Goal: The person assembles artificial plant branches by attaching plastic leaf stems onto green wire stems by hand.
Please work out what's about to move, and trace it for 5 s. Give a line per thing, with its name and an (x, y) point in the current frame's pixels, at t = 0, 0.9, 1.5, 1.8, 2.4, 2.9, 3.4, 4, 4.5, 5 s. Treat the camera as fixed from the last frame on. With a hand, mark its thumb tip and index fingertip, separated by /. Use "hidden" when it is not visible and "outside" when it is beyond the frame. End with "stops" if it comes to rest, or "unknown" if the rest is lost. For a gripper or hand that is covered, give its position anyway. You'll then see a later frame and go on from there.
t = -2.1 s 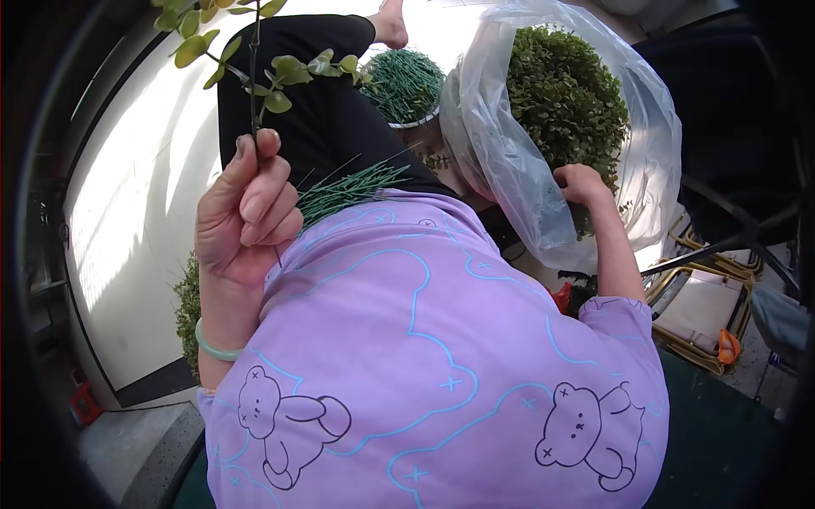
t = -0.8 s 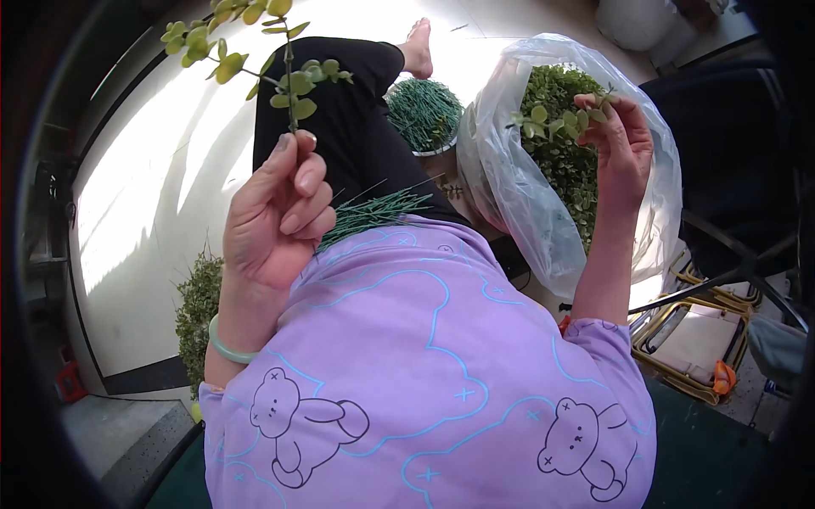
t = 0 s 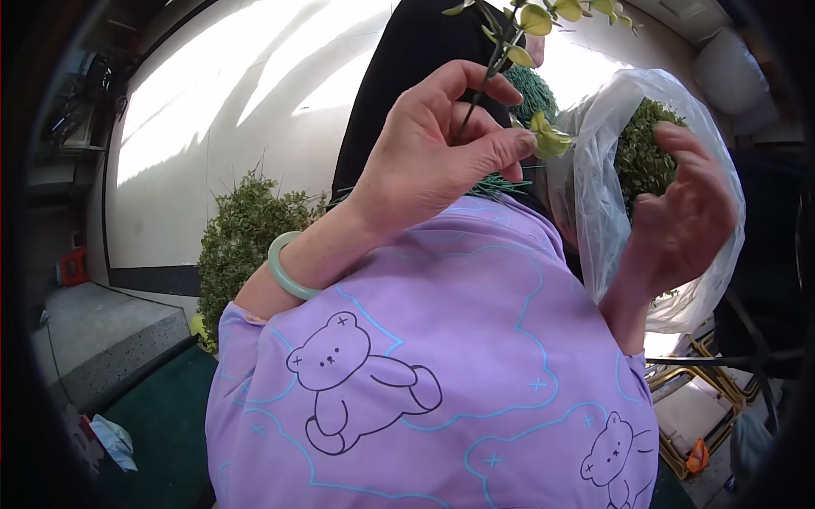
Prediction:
leafy artificial branch: (512, 32) (552, 51) (624, 76) (649, 123) (564, 39) (665, 121) (671, 141) (670, 143) (669, 144) (644, 152)
plastic leaf sprig: (548, 136) (581, 189) (561, 201) (559, 197) (559, 186) (572, 207) (571, 206) (571, 203) (571, 203) (578, 190)
left hand: (525, 137)/(515, 99) (480, 95)/(507, 107) (540, 155)/(549, 138) (528, 169)/(538, 143) (486, 89)/(516, 110) (548, 142)/(544, 132) (564, 154)/(555, 150) (551, 157)/(543, 153) (548, 157)/(540, 153) (532, 161)/(527, 152)
right hand: (644, 189)/(691, 155) (568, 173)/(581, 154) (570, 171)/(554, 173) (557, 161)/(551, 153) (561, 154)/(554, 140) (600, 155)/(573, 142) (584, 164)/(565, 147) (574, 164)/(558, 150) (568, 162)/(555, 152) (555, 167)/(562, 143)

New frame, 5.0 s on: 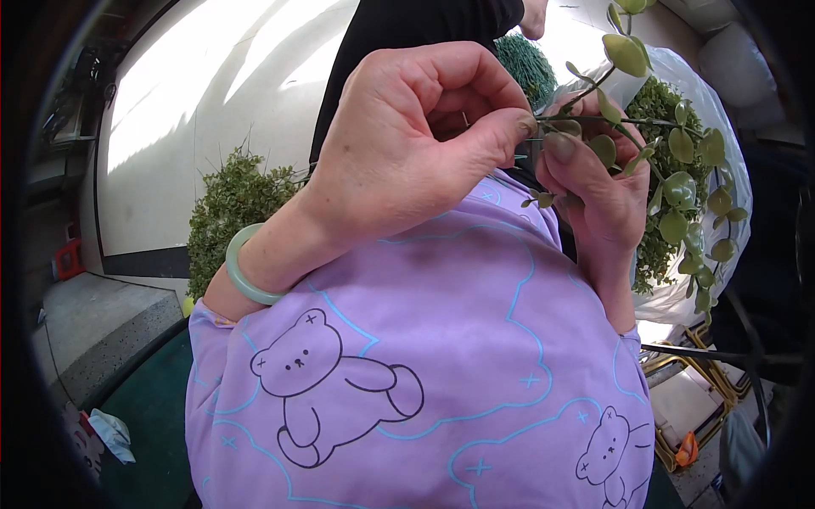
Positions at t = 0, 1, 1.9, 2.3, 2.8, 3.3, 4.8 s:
leafy artificial branch: (662, 125) (636, 88) outside hidden hidden hidden hidden
plastic leaf sprig: (579, 165) (593, 145) (352, 37) hidden hidden hidden hidden
left hand: (524, 127)/(517, 116) (504, 119)/(505, 114) (283, 76)/(311, 50) (190, 274)/(187, 266) (261, 277)/(250, 278) (308, 266)/(266, 263) (206, 188)/(208, 194)
right hand: (552, 136)/(561, 109) (538, 133)/(556, 110) (591, 60)/(542, 32) (474, 147)/(462, 136) (441, 166)/(428, 150) (431, 168)/(421, 148) (505, 177)/(494, 128)

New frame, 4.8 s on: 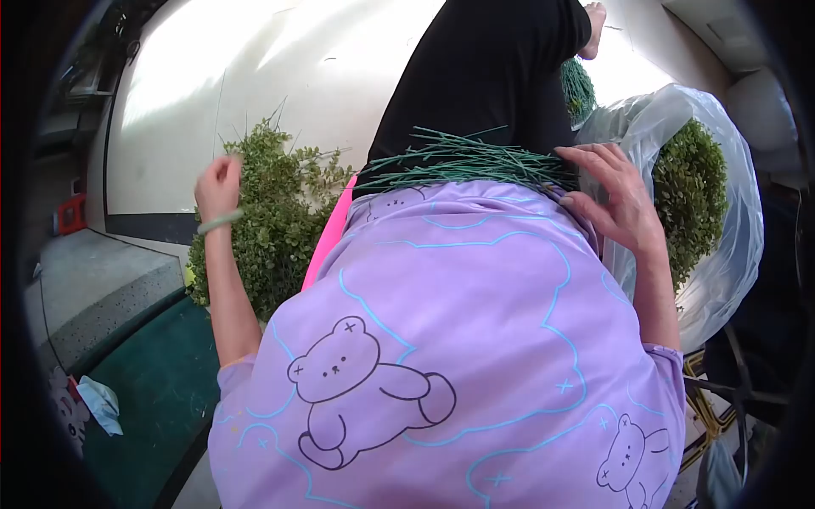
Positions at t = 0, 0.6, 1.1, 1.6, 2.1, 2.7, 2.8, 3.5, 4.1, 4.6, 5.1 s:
green wire stem: hidden hidden (596, 87) (629, 163) (601, 163) (588, 169) (575, 161) (616, 144) (558, 146) (592, 150) (625, 205)
orange-tipped plastic leaf sprig: hidden hidden hidden hidden hidden hidden hidden (707, 192) (632, 160) (647, 197) (665, 224)
plastic leaf sprig: hidden hidden hidden hidden hidden hidden hidden (676, 238) (602, 217) (602, 219) (599, 240)
left hand: (237, 158)/(237, 164) (514, 77)/(523, 68) outside (624, 151)/(640, 150) (607, 181)/(609, 161) (602, 180)/(616, 177) (588, 171)/(600, 167) (625, 168)/(641, 149) (580, 179)/(580, 146) (616, 181)/(604, 130) (592, 195)/(618, 185)
right hand: (571, 198)/(569, 150) (558, 200)/(541, 173) (623, 167)/(601, 155) (655, 182)/(647, 178) (654, 255)/(686, 240) (679, 163)/(692, 129) (698, 177)/(710, 143) (684, 207)/(733, 132) (602, 187)/(632, 69) (611, 188)/(622, 171) (632, 215)/(643, 197)

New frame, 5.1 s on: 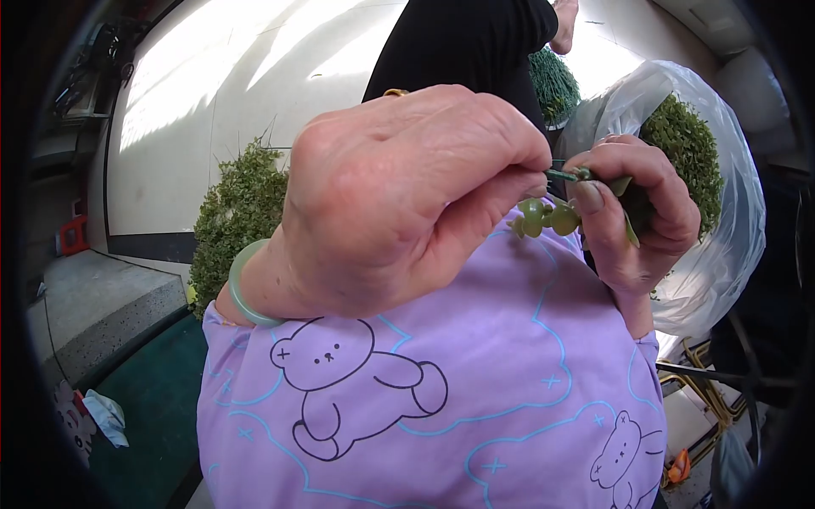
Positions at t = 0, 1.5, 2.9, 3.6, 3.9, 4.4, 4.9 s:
green wire stem: (553, 173) (526, 173) (501, 94) (475, 71) (489, 88) (529, 97) (504, 67)
orange-tipped plastic leaf sprig: (618, 193) (593, 193) (553, 4) outside (536, 4) (557, 21) outside
plastic leaf sprig: (545, 218) (532, 207) (580, 146) (581, 120) (593, 140) (586, 178) (594, 174)
left hand: (519, 169)/(537, 152) (500, 167)/(506, 157) (554, 159)/(555, 113) (546, 107)/(544, 94) (556, 114)/(542, 121) (525, 92)/(527, 91) (492, 71)/(515, 75)
right hand: (579, 188)/(588, 168) (550, 182)/(555, 161) (517, 152)/outside (547, 138)/(561, 81) (568, 135)/(577, 119) (574, 153)/(573, 131) (601, 143)/(589, 121)

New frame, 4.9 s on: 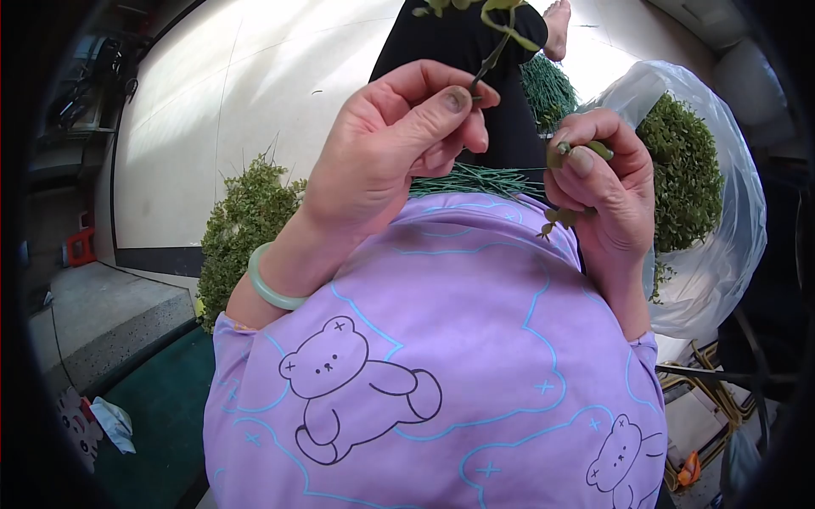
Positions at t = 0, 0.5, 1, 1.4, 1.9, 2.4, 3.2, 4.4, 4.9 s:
green wire stem: (474, 87) (546, 126) (550, 126) (543, 125) (539, 129) (545, 144) (567, 129) (488, 82) (458, 54)
orange-tipped plastic leaf sprig: (494, 10) (648, 63) (646, 70) (633, 64) (629, 65) (629, 74) (593, 38) outside outside
plastic leaf sprig: (569, 185) (575, 178) (574, 182) (572, 184) (577, 163) (582, 165) (615, 147) (537, 33) (504, 21)
plastic leaf sprig: hidden hidden hidden hidden hidden hidden hidden (578, 128) (584, 107)
left hand: (461, 92)/(487, 93) (531, 139)/(526, 117) (533, 138)/(531, 117) (528, 134)/(525, 115) (521, 139)/(513, 125) (529, 138)/(520, 150) (556, 117)/(562, 158) (516, 104)/(538, 88) (467, 52)/(508, 71)
right hand: (575, 154)/(563, 132) (584, 134)/(567, 113) (572, 141)/(561, 126) (566, 146)/(560, 129) (555, 144)/(558, 131) (549, 152)/(549, 135) (647, 137)/(648, 92) (571, 175)/(547, 159) (572, 163)/(536, 141)

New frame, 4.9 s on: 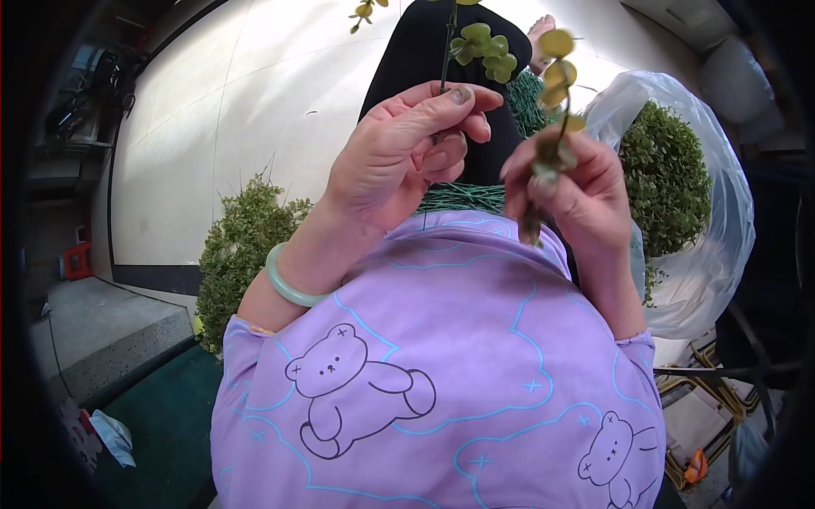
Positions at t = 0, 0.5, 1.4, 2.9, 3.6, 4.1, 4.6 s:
green wire stem: (443, 84) (452, 98) (484, 132) (470, 98) (563, 164) (558, 170) (549, 167)
orange-tipped plastic leaf sprig: (414, 4) (451, 8) (521, 24) hidden (719, 128) (722, 129) (717, 123)
plastic leaf sprig: (484, 51) (511, 46) (533, 104) (534, 70) (617, 139) (612, 139) (596, 133)
plastic leaf sprig: (555, 127) (516, 187) (521, 204) (576, 189) (559, 219) (553, 220) (559, 213)
left hand: (451, 82)/(489, 97) (482, 117)/(503, 114) (507, 156)/(518, 159) (449, 102)/(478, 99) (545, 161)/(542, 153) (536, 168)/(535, 159) (529, 176)/(527, 158)
right hand: (546, 179)/(514, 161) (521, 232)/(497, 218) (516, 213)/(503, 202) (583, 174)/(595, 150) (590, 185)/(564, 179) (577, 190)/(560, 172) (556, 188)/(552, 167)

